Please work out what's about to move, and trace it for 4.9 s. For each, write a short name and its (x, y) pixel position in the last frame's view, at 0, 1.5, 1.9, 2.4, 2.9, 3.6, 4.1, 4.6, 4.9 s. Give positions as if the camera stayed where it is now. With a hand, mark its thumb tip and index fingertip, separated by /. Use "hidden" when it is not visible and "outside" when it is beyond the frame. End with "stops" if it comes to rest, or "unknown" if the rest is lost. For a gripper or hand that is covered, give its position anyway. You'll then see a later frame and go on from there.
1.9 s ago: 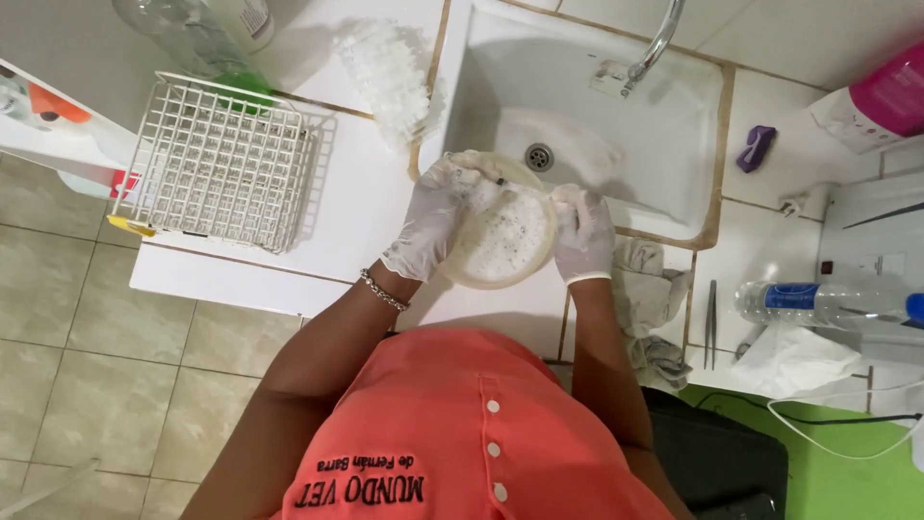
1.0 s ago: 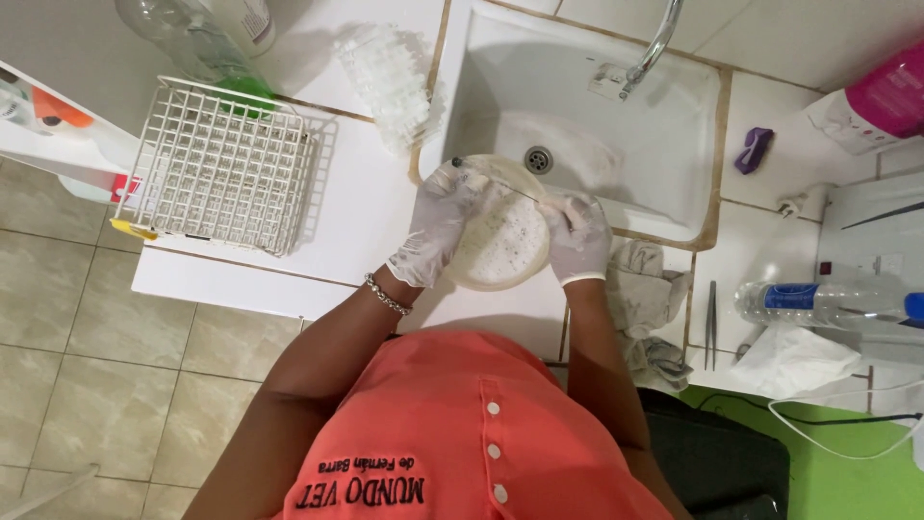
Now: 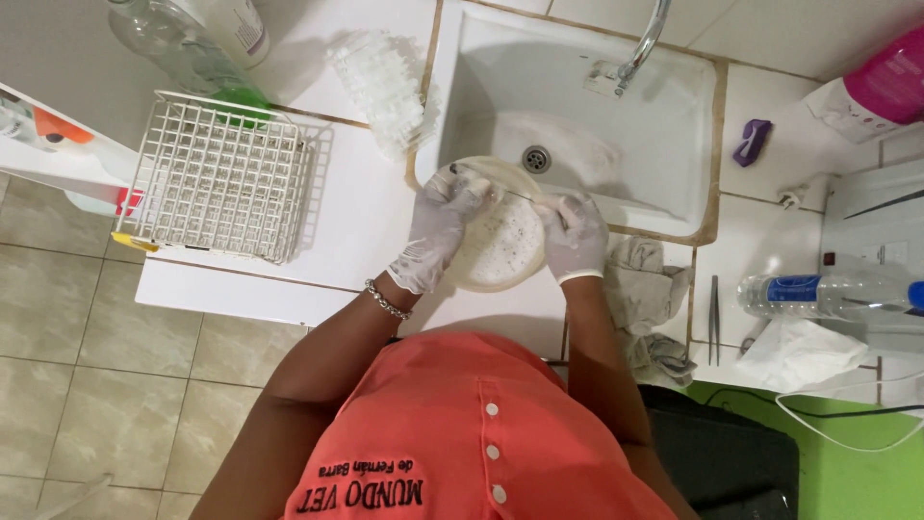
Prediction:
clear test tube: (471, 175) (462, 184) (458, 173) (485, 188) (471, 204) (442, 155) hidden hidden hidden
small pale sponge: hidden hidden (481, 176) (517, 166) (491, 189) (467, 145) hidden hidden hidden
left hand: (475, 168)/(466, 160) (472, 178)/(460, 163) (443, 176)/(451, 169) (468, 193)/(473, 195) (472, 215)/(474, 205) (413, 184)/(393, 149) (401, 166)/(358, 145) (406, 162)/(359, 148) (410, 161)/(365, 145)
right hand: (535, 205)/(540, 203) (481, 203)/(499, 206) (489, 192)/(491, 172) (526, 166)/(518, 178) (488, 209)/(502, 180) (461, 163)/(468, 157) (412, 115)/(410, 97) (436, 110)/(427, 105) (413, 125)/(410, 115)

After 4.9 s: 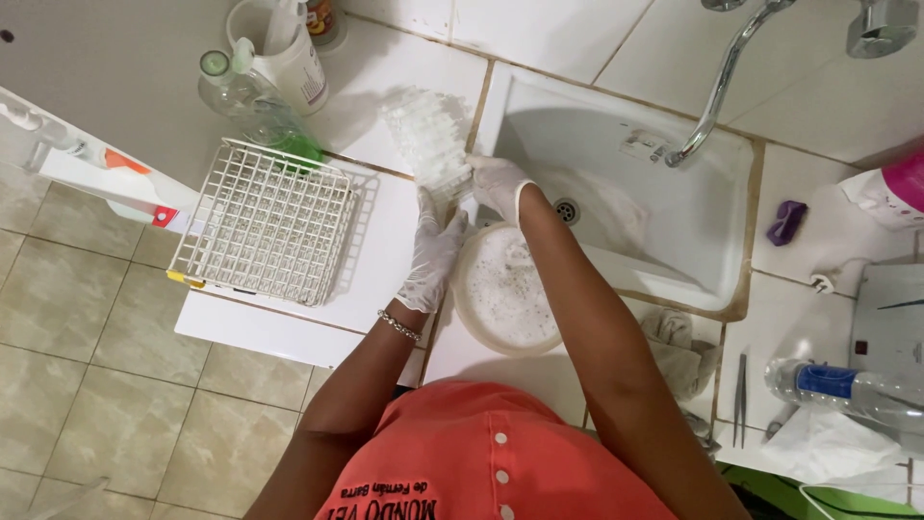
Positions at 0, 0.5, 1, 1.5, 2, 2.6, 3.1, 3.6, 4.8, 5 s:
thin wire test tube brush with dark tip: hidden hidden hidden hidden hidden (591, 261) (585, 255) (554, 261) (575, 259) (577, 257)
clear test tube: hidden hidden hidden hidden hidden (535, 251) (537, 254) (533, 261) (547, 272) (545, 272)
small pale sponge: hidden (507, 198) hidden hidden hidden hidden hidden hidden (624, 251) (641, 248)
left hand: (467, 211)/(422, 189) (463, 239)/(438, 200) (507, 267)/(514, 261) (524, 271)/(518, 269) (502, 278)/(496, 282) (531, 266)/(541, 252) (516, 267)/(536, 256) (519, 271)/(538, 257) (537, 283)/(542, 264) (539, 281)/(544, 260)
right hand: (467, 171)/(463, 160) (502, 208)/(495, 198) (531, 283)/(536, 290) (559, 291)/(565, 288) (583, 281)/(583, 283) (645, 284)/(651, 285) (630, 277)/(644, 276) (578, 262)/(590, 269) (620, 254)/(621, 245) (633, 253)/(640, 246)

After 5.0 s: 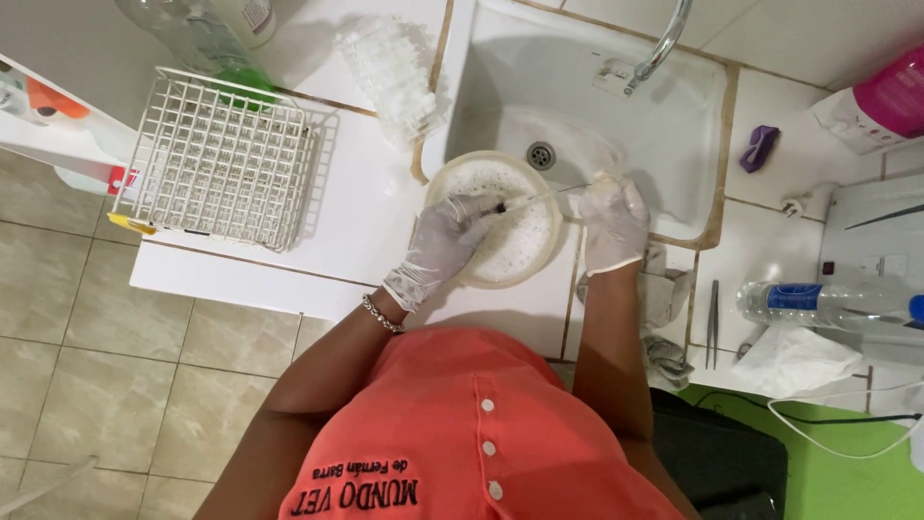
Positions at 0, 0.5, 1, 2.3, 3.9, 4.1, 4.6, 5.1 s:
small pale sponge: (602, 183) (612, 176) (615, 175) (575, 184) (537, 170) (506, 194) (505, 185) hidden
left hand: (498, 218)/(502, 196) (494, 216)/(496, 196) (492, 216)/(495, 195) (497, 217)/(503, 219) (494, 205)/(501, 200) (491, 209)/(497, 209) (486, 212)/(486, 199) (495, 221)/(495, 211)
right hand: (594, 188)/(601, 182) (612, 179)/(610, 170) (613, 172)/(618, 171) (580, 201)/(576, 191) (540, 163)/(539, 156) (514, 181)/(510, 177) (511, 170)/(513, 171) (501, 226)/(503, 217)

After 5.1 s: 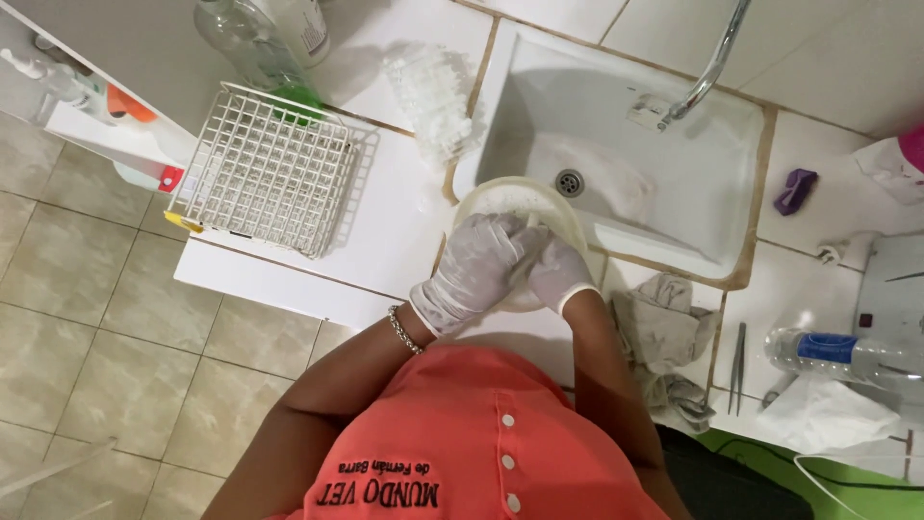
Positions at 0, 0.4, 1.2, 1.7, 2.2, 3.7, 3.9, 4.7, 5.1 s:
thin wire test tube brush with dark tip: hidden hidden hidden hidden hidden (572, 221) (577, 222) (575, 211) (550, 216)
left hand: (527, 249)/(528, 239) (455, 148)/(460, 132) (500, 200)/(504, 185) (489, 248)/(483, 253) (493, 230)/(492, 233) (516, 244)/(523, 233) stops
right hand: (531, 252)/(533, 244) (517, 261)/(525, 244) (494, 276)/(515, 264) (502, 292)/(517, 281) (548, 252)/(553, 253) (608, 232)/(617, 230) (610, 244)/(627, 250) (606, 193)/(620, 168) (567, 199)/(574, 185)

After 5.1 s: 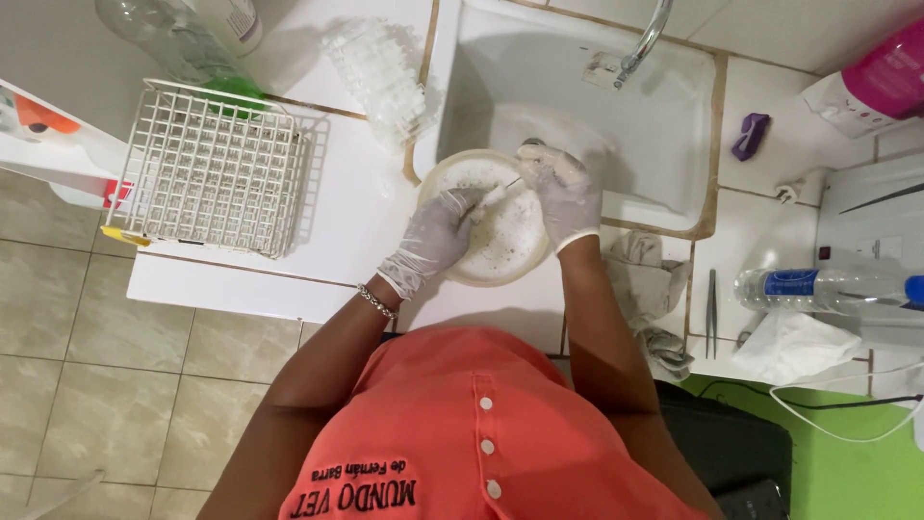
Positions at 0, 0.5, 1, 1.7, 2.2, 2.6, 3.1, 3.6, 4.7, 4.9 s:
thin wire test tube brush with dark tip: (510, 185) (516, 178) (530, 168) (510, 182) (507, 181) (508, 195) (510, 197) hidden hidden hidden
clear test tube: (491, 198) (494, 196) (499, 192) (491, 195) (490, 194) (493, 212) (475, 204) (462, 191) (483, 199) (485, 205)
small pale sponge: hidden (553, 144) (568, 136) (543, 155) (539, 152) (529, 161) hidden hidden (495, 196) (503, 187)
left hand: (483, 213)/(486, 199) (480, 222)/(494, 189) (484, 218)/(495, 194) (478, 211)/(486, 188) (480, 215)/(489, 191) (488, 229)/(500, 224) (478, 220)/(486, 196) (471, 209)/(467, 180) (497, 214)/(491, 204) (498, 221)/(493, 203)
right hand: (524, 165)/(530, 150) (553, 138)/(551, 129) (568, 127)/(568, 124) (547, 143)/(546, 145) (539, 148)/(537, 141) (528, 155)/(525, 147) (537, 182)/(541, 174) (502, 207)/(505, 210) (506, 204)/(510, 196) (513, 193)/(513, 191)

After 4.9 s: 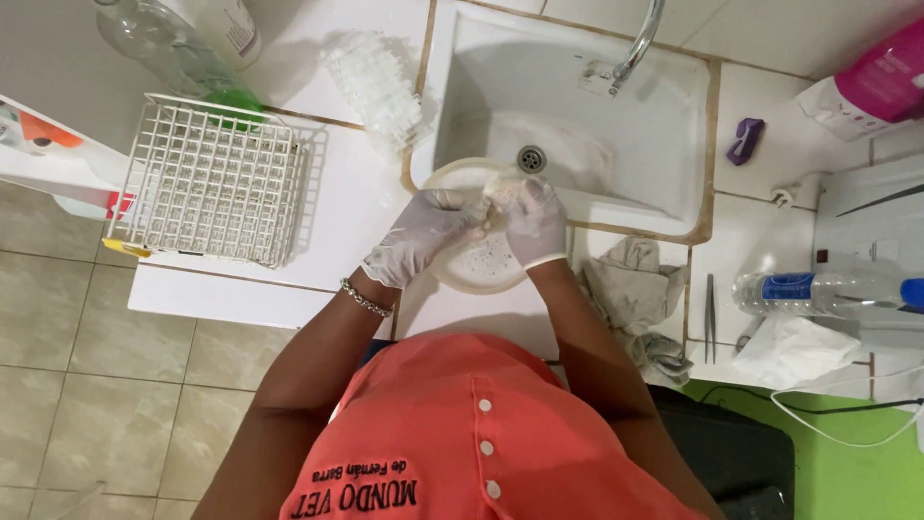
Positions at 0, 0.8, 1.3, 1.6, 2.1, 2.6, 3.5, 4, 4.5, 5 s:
small pale sponge: (504, 191) (496, 199) (499, 194) (497, 198) (494, 196) (488, 200) (490, 198) (520, 175) (505, 195) (540, 193)
left hand: (499, 224)/(494, 206) (493, 219)/(490, 206) (492, 217)/(492, 202) (490, 220)/(488, 204) (489, 226)/(488, 206) (490, 216)/(490, 203) (486, 216)/(488, 204) (480, 225)/(481, 210) (484, 218)/(485, 201) (530, 218)/(529, 210)
right hand: (514, 197)/(514, 195) (500, 197)/(503, 201) (509, 195)/(508, 197) (500, 193)/(500, 196) (494, 197)/(497, 204) (489, 200)/(494, 205) (486, 202)/(502, 203) (517, 187)/(533, 193) (517, 197)/(518, 201) (530, 203)/(535, 196)

